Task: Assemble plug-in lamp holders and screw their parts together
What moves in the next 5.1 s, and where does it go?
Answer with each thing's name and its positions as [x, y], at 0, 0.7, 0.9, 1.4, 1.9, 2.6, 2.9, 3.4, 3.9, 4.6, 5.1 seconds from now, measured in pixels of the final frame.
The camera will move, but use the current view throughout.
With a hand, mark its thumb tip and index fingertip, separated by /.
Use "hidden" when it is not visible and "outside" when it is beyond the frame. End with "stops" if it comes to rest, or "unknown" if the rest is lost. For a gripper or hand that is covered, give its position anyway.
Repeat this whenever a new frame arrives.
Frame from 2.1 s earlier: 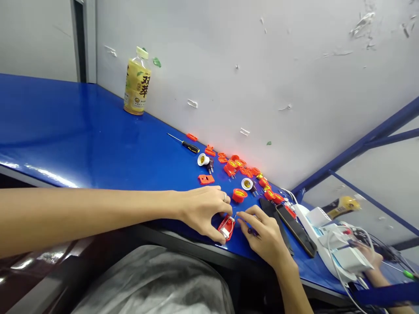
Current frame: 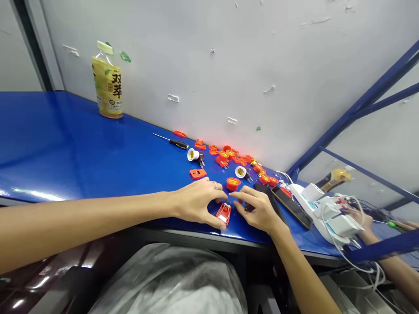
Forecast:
small screwdriver with red and dark blue handle: [248, 208] [244, 206] [243, 206] [241, 211] [251, 213] [254, 210] [255, 208] [241, 210] [240, 210] [244, 209] [243, 216]
left hand: [224, 229]/[226, 205] [223, 214]/[227, 210] [224, 214]/[225, 214] [224, 215]/[223, 215] [224, 215]/[227, 212] [222, 216]/[225, 213] [222, 215]/[225, 213] [222, 211]/[224, 212] [224, 212]/[223, 213] [223, 213]/[225, 213] [222, 214]/[228, 210]
right hand: [236, 202]/[228, 198] [231, 205]/[230, 207] [230, 206]/[231, 210] [242, 210]/[239, 216] [236, 209]/[231, 208] [236, 209]/[225, 213] [242, 203]/[234, 204] [233, 211]/[230, 208] [233, 210]/[230, 211] [233, 207]/[231, 211] [233, 211]/[230, 212]

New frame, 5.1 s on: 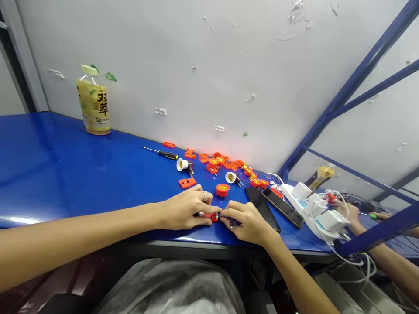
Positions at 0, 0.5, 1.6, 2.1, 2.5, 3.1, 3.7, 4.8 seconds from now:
red round lamp socket with brass thread: [223, 190] [223, 190] [223, 190] [223, 190] [223, 190] [219, 192] [211, 196] [223, 189]
small screwdriver with red and dark blue handle: [233, 222] [230, 225] [233, 230] [247, 219] hidden hidden [229, 194] hidden
left hand: [212, 223]/[219, 218] [213, 223]/[213, 221] [211, 229]/[214, 216] [190, 171]/[190, 176] [188, 206]/[191, 210] [194, 196]/[198, 199] [209, 214]/[214, 185] [191, 189]/[189, 184]
right hand: [224, 218]/[220, 220] [227, 216]/[222, 221] [228, 222]/[218, 222] [240, 208]/[228, 205] [250, 166]/[245, 168] [217, 198]/[221, 189] [211, 206]/[210, 194] [225, 188]/[228, 184]

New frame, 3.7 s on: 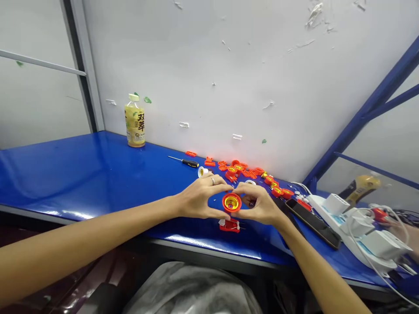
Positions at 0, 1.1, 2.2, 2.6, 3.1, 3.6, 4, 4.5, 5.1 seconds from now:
red plug base with two metal pins: [229, 226] [229, 226] [229, 226] [229, 226] [230, 225] [233, 227] [232, 232] [234, 234] [236, 232]
red flat cover plate with holes: hidden [212, 191] [235, 212] [236, 221] [236, 220] [237, 224] [236, 227] [236, 230] [238, 227]
red round lamp socket with brass thread: [232, 202] [243, 196] stops
small screwdriver with red and dark blue handle: [250, 201] hidden hidden hidden hidden hidden hidden hidden [253, 219]
left hand: [230, 221]/[234, 192] [212, 194]/[210, 190] [231, 206]/[231, 211] [232, 214]/[230, 222] [231, 213]/[233, 222] [234, 215]/[235, 224] [235, 216]/[234, 224] [234, 221]/[235, 228] [235, 239]/[237, 227]
right hand: [232, 213]/[231, 200] [245, 195]/[248, 191] [249, 189]/[251, 187] [248, 190]/[250, 187] [242, 234]/[243, 219] [242, 235]/[246, 224] [242, 234]/[249, 226] [239, 244]/[249, 232] [246, 235]/[249, 229]

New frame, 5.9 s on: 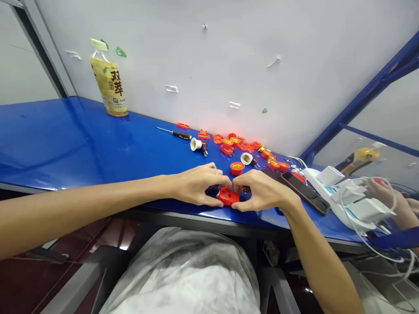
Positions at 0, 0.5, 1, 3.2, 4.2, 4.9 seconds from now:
small screwdriver with red and dark blue handle: [244, 189] [247, 188] [240, 196] hidden [249, 162] [249, 183]
left hand: [222, 205]/[230, 192] [225, 207]/[224, 195] [223, 209]/[220, 195] [207, 180]/[207, 186] [238, 156]/[231, 163] [223, 193]/[222, 186]
right hand: [236, 205]/[242, 198] [231, 191]/[229, 192] [231, 192]/[230, 199] unknown

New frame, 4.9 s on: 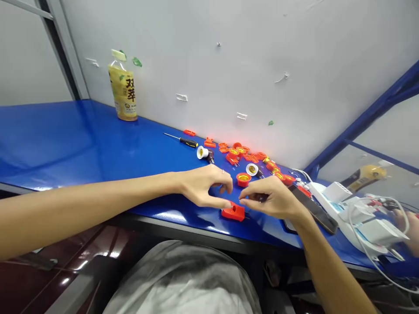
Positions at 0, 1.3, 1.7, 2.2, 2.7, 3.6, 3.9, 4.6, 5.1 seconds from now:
red round lamp socket with brass thread: [244, 180] [241, 180] [244, 183] [244, 185] [240, 191] [238, 195] [238, 198] [232, 200] [232, 200]
small screwdriver with red and dark blue handle: [259, 197] hidden [262, 192] [267, 194] [268, 190] hidden hidden [266, 173] [251, 178]
left hand: [232, 207]/[231, 199] [227, 169]/[218, 173] [236, 198]/[236, 184] [246, 201]/[242, 182] [242, 201]/[234, 196] [240, 207]/[230, 199] [239, 213]/[228, 199] [233, 211]/[227, 199] [230, 210]/[226, 198]
right hand: [241, 200]/[241, 203] [237, 185]/[240, 174] [244, 190]/[241, 173] [247, 195]/[242, 173] [251, 190]/[243, 183] [263, 178]/[252, 182] [253, 182]/[249, 184] [289, 151]/[263, 169] [255, 166]/[246, 180]

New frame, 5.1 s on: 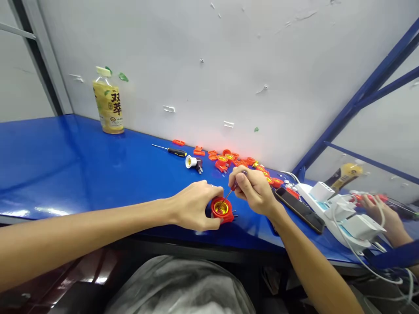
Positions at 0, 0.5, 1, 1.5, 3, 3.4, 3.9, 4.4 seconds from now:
right hand: [237, 175]/[231, 188] [239, 176]/[234, 187] [232, 178]/[231, 173] [226, 176]/[227, 175] [224, 168]/[235, 181] [220, 172]/[224, 179] [224, 165]/[242, 182] [230, 171]/[227, 175]

